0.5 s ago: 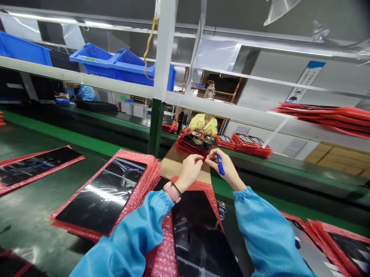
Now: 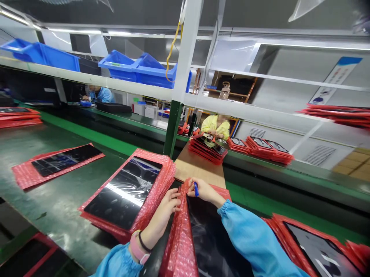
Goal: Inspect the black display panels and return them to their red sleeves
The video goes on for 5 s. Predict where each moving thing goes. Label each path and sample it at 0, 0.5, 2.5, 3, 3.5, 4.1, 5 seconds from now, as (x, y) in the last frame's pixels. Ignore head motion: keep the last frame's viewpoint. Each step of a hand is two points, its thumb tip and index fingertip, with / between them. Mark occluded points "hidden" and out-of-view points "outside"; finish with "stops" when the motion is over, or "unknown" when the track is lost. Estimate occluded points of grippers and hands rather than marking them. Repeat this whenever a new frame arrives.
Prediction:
blue pen: (196, 189) (193, 189) hidden hidden (271, 245) (290, 267) (252, 241)
red bubble-wrap sleeve: (184, 235) (183, 232) outside outside outside stops
left hand: (182, 201)/(180, 191) (183, 204)/(182, 193) outside unknown

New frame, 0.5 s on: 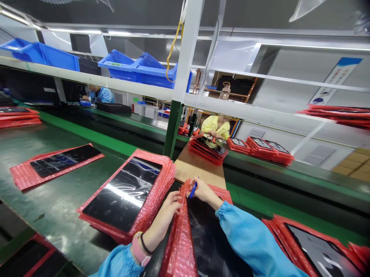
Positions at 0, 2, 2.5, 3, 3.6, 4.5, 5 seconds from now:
blue pen: (193, 190) hidden hidden (272, 247) (292, 270) (253, 244) (258, 239)
red bubble-wrap sleeve: (183, 235) outside outside (355, 108) stops
black display panel: hidden (232, 208) (232, 208) (232, 208) (232, 208) (232, 208) (210, 229)
left hand: (183, 206)/(182, 194) outside unknown

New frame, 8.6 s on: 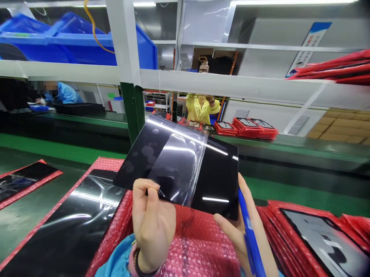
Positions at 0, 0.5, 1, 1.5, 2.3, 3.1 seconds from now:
blue pen: (249, 232) (267, 236) (273, 249) (283, 261) (294, 254) (263, 253)
black display panel: (182, 169) (184, 166) (182, 165) (187, 187) (191, 208) (196, 216)
clear protective film: (179, 169) (173, 157) (173, 153) (172, 162) (187, 180) (191, 203)
left hand: (149, 186)/(153, 188) (139, 168)/(143, 168) (137, 165)/(142, 166) (139, 161)/(140, 166) (153, 165)/(157, 174) (158, 168)/(167, 179)
right hand: (216, 207)/(236, 172) (231, 218)/(235, 174) (225, 220)/(222, 199) (231, 219)/(226, 220) (235, 213)/(221, 206) (217, 230)/(217, 196)

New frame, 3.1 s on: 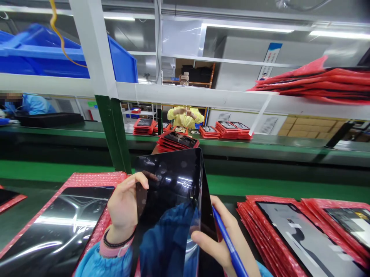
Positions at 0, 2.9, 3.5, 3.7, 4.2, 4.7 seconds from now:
blue pen: (228, 242) (270, 202) (257, 207) (257, 207) (261, 208) (246, 208)
black display panel: (172, 219) (216, 215) (203, 225) (204, 226) (200, 231) (201, 242)
clear protective film: (168, 208) (239, 220) (210, 235) (218, 234) (245, 227) (202, 230)
right hand: (191, 229)/(193, 197) (247, 212)/(263, 202) (228, 191)/(236, 186) (230, 189)/(236, 179) (233, 190)/(240, 183) (215, 192)/(225, 182)

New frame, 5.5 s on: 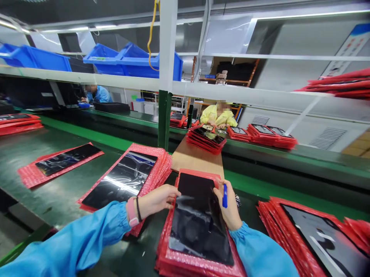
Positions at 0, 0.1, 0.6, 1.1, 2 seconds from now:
blue pen: (225, 196) (226, 196) (260, 233) (245, 230) hidden
black display panel: (199, 217) (199, 216) (160, 189) (126, 176) (129, 177)
red bubble-wrap sleeve: (199, 225) (199, 224) (163, 198) (128, 182) (128, 180)
left hand: (181, 196)/(177, 192) (183, 193)/(180, 186) (159, 173)/(162, 166) (122, 160)/(124, 149) (126, 153)/(135, 164)
right hand: (214, 187)/(220, 183) (214, 187)/(220, 184) (241, 206)/(239, 204) (248, 213)/(238, 198) (255, 241)/(241, 217)

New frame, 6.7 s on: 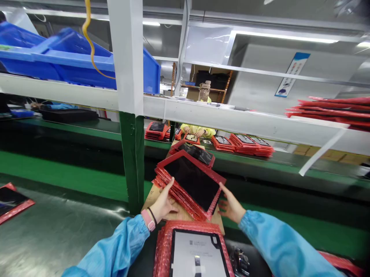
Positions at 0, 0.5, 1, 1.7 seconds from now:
black display panel: (192, 180) (192, 172) (195, 164) (199, 158)
red bubble-wrap sleeve: (191, 182) (191, 173) (193, 165) (197, 159)
stack of panels in red sleeves: (190, 189) (189, 180) (191, 172) (195, 164)
right hand: (220, 187)/(217, 189) (207, 174)/(204, 175) (208, 166)/(205, 167) (213, 161)/(211, 162)

